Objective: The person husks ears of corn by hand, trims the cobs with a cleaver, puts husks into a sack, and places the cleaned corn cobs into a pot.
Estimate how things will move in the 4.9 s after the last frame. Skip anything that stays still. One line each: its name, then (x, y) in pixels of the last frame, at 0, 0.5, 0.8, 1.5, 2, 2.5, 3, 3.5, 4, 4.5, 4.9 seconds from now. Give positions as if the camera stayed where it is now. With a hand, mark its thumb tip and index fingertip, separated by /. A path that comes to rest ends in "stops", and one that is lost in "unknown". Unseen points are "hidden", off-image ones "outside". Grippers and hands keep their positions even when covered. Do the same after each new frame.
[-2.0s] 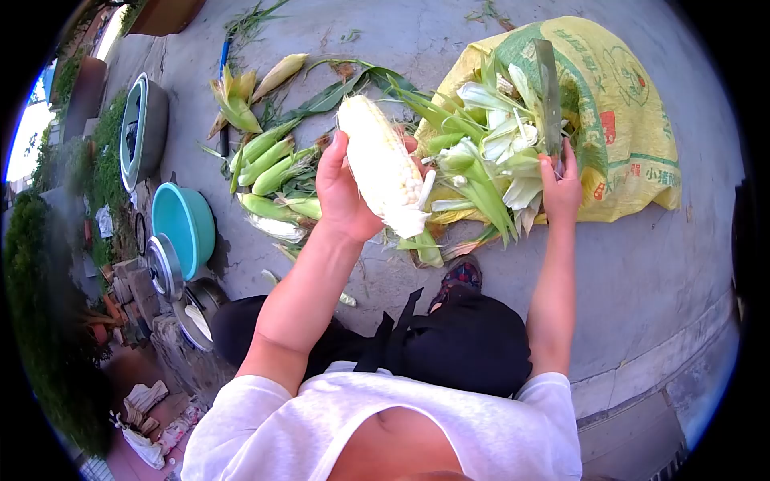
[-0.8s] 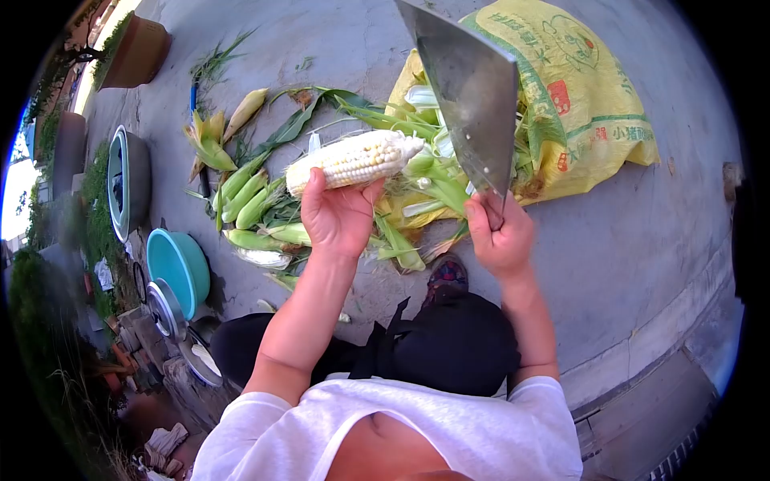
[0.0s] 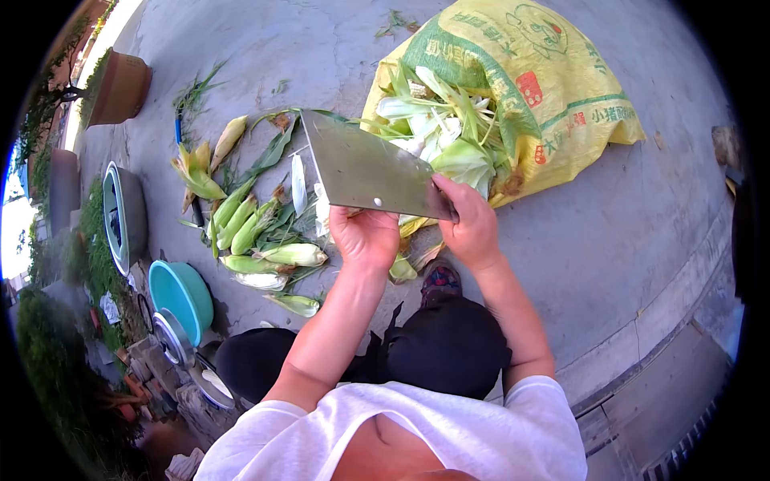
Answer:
husked white-yellow corn cob: (325, 210) (373, 177) (379, 180) (382, 187) (369, 203) (356, 224) (213, 262) (212, 352) (215, 391) (226, 368) (224, 368)
cleaver with dark handle: (375, 172) (437, 126) (459, 118) (481, 112) (512, 74) (344, 94) (257, 115) (222, 209) (200, 262) (196, 273) (199, 269)
left hand: (339, 191)/(352, 172) (369, 187)/(370, 159) (382, 190)/(369, 158) (349, 205)/(374, 158) (366, 244)/(375, 179) (330, 247)/(344, 203) (178, 290)/(203, 233) (196, 366)/(197, 348) (206, 398)/(208, 393) (216, 368)/(221, 374) (216, 373)/(220, 377)
right hand: (439, 207)/(438, 179) (445, 199)/(448, 177) (449, 193)/(452, 177) (471, 168)/(454, 160) (480, 127)/(483, 119) (361, 178)/(368, 161) (292, 176)/(308, 166) (256, 235)/(267, 233) (219, 279)/(226, 278) (211, 290)/(217, 288) (215, 287)/(220, 285)

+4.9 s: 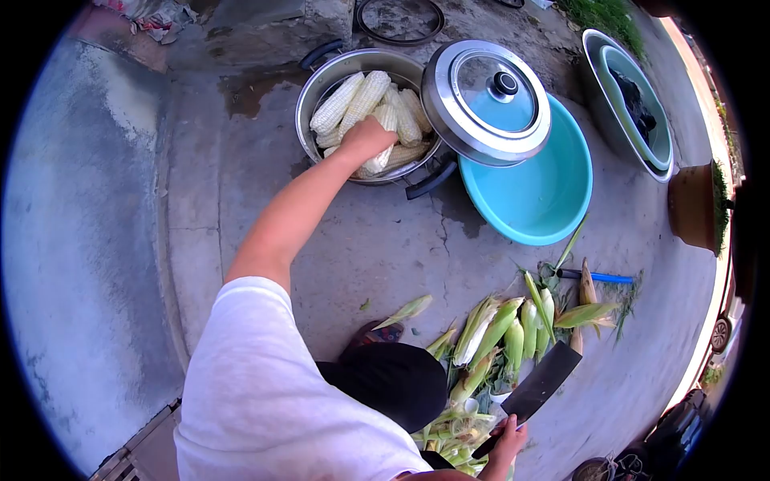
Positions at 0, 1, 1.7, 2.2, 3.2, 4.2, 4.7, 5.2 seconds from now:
husked white-yellow corn cob: (381, 138) (361, 137) (361, 137) (361, 137) (361, 137) hidden hidden hidden
cleaver with dark handle: (539, 386) (530, 386) (524, 388) (528, 393) (585, 212) (575, 207) stops
left hand: (389, 141)/(371, 125) (408, 139)/(417, 133) (411, 107)/(416, 92) (414, 107)/(420, 89) (399, 307)/(409, 299) (489, 333)/(496, 331) (464, 389)/(461, 380) (489, 404)/(484, 391)
right hand: (514, 415)/(510, 418) (505, 416)/(502, 419) (500, 416)/(496, 421) (501, 420)/(497, 425) (557, 246)/(575, 229) (467, 404)/(485, 398) (454, 400)/(462, 393) (467, 420)/(468, 410)

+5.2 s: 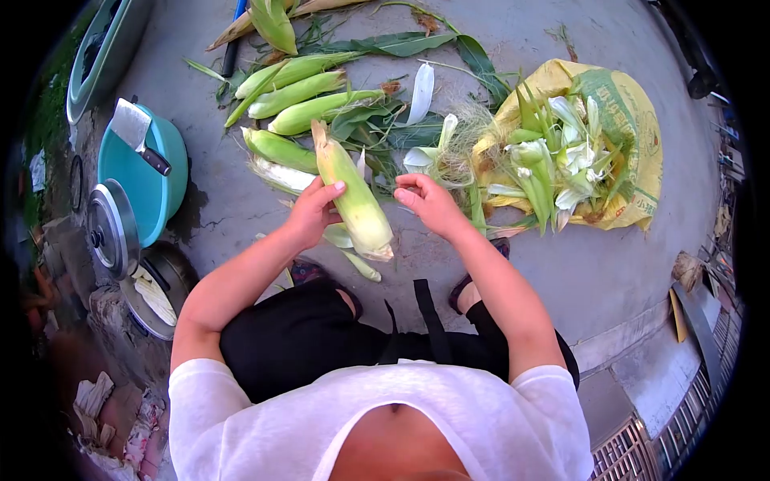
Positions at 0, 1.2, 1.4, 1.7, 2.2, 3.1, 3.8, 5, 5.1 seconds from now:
large ear of white corn: (354, 195) (300, 187) (302, 184) (363, 153) (456, 158) (420, 109) (319, 93) (250, 89) (282, 85)
bunch of green leaves and husks: (431, 154) (496, 161) (578, 150) (555, 128) (586, 160) stops
pale strip of corn husk: hidden hidden hidden hidden hidden hidden (414, 160) (496, 150) (516, 132)
left hand: (341, 181)/(347, 173) (284, 167)/(304, 156) (286, 165)/(309, 154) (368, 128)/(382, 119) (466, 145)/(479, 140) (424, 103)/(426, 85) (263, 82)/(296, 62) (194, 95)/(227, 58) (217, 78)/(263, 43)
right hand: (396, 198)/(399, 182) (527, 156)/(522, 144) (621, 166)/(620, 157) (584, 164)/(585, 160) (594, 149)/(583, 110) (480, 65)/(469, 70) (464, 187)/(460, 199) (512, 191)/(524, 200) (533, 171)/(544, 178)

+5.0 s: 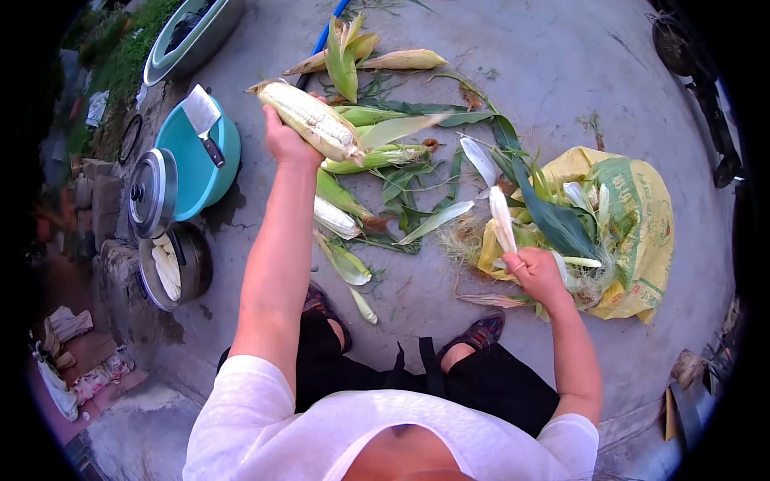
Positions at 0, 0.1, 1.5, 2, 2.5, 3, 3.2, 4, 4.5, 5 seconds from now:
large ear of white corn: (310, 121) (337, 126) (509, 228) (506, 235) (501, 237) (496, 244) (513, 212) (409, 151) (421, 139) (468, 152)
pale strip of corn husk: (502, 221) (525, 208) hidden hidden hidden hidden hidden (502, 181) stops
pale husk bundle with stalk: hidden hidden hidden hidden hidden hidden hidden (465, 231) (493, 242) (499, 247)
left hand: (266, 110)/(299, 89) (289, 104)/(329, 87) (504, 220)/(525, 201) (484, 201)/(509, 202) (472, 197)/(504, 204) (487, 205)/(498, 217) (490, 210)/(491, 182) (379, 109)/(396, 110) (384, 103)/(413, 88) (447, 131)/(456, 105)
right hand: (507, 258)/(517, 269) (532, 245)/(542, 253) (531, 218)/(519, 190) (543, 205)/(520, 189) (543, 197)/(522, 207) (529, 204)/(496, 203) (555, 178)/(526, 176) (497, 236)/(490, 256) (515, 231)/(514, 203) (473, 243)/(480, 214)

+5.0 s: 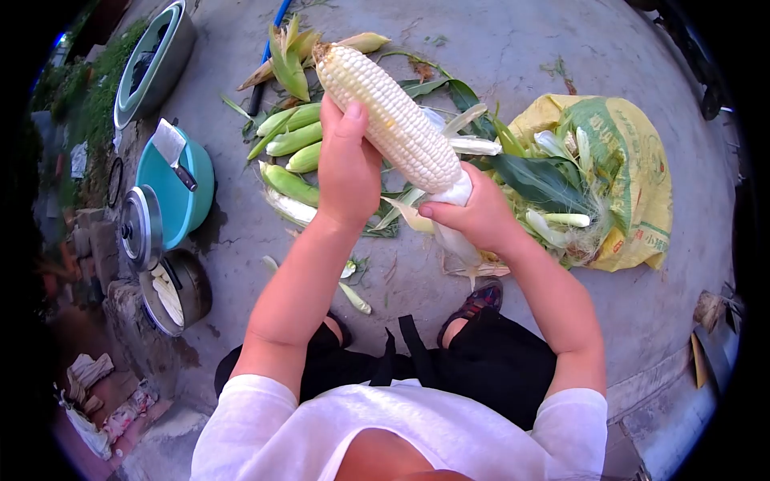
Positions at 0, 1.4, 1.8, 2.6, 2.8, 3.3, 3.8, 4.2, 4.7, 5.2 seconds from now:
large ear of white corn: (389, 118) (382, 127) (369, 148) (398, 152) (377, 144) (411, 174) (443, 192) (453, 194) (453, 198) (437, 182)
pale husk bundle with stalk: (450, 210) (511, 172) (455, 212) (439, 232) (453, 226) (569, 168) (584, 189) stops
left hand: (349, 102)/(362, 74) (384, 147)/(396, 80) (301, 133)/(383, 112) (367, 110)/(421, 133) (348, 103)/(399, 113) (396, 125)/(442, 135) (419, 153)/(474, 154) (431, 160)/(460, 145) (446, 217)/(456, 146) (429, 177)/(464, 144)
right hand: (421, 211)/(430, 180) (462, 208)/(493, 167) (415, 220)/(432, 184) (431, 236)/(433, 221) (444, 227)/(449, 216) (558, 173)/(567, 153) (538, 165)/(529, 147) (497, 179)/(480, 153) (495, 180)/(494, 158) (521, 174)/(513, 159)

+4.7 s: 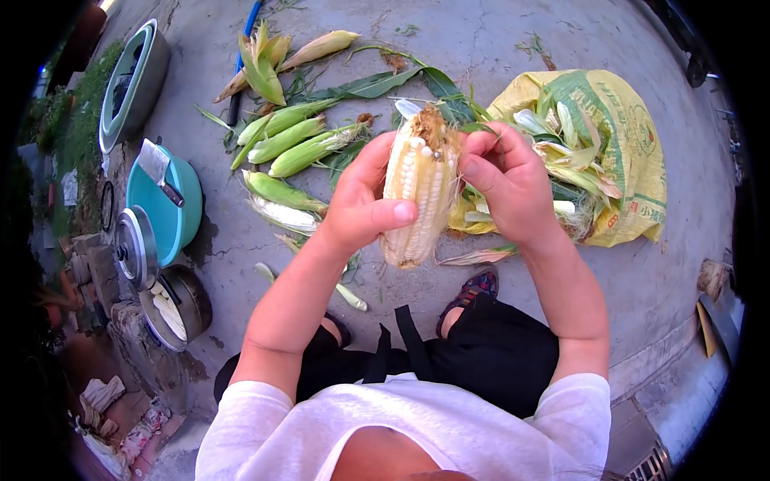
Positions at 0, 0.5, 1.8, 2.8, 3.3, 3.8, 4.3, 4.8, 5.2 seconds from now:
large ear of white corn: (420, 188) (401, 173) (332, 142) (356, 142) (357, 142) (350, 133) (350, 153) (299, 191) (211, 174)
left hand: (411, 208)/(422, 134) (389, 169)/(429, 131) (258, 125)/(316, 75) (380, 213)/(302, 83) (372, 212)/(308, 80) (323, 128)/(354, 96) (217, 118)/(255, 88) (297, 189)/(321, 172) (182, 168)/(209, 143)
right hand: (462, 165)/(460, 142) (488, 155)/(479, 140) (449, 207)/(447, 126) (441, 235)/(438, 125) (434, 232)/(437, 122) (399, 211)/(418, 114) (411, 168)/(394, 130) (377, 147)/(373, 147) (293, 176)/(299, 178)

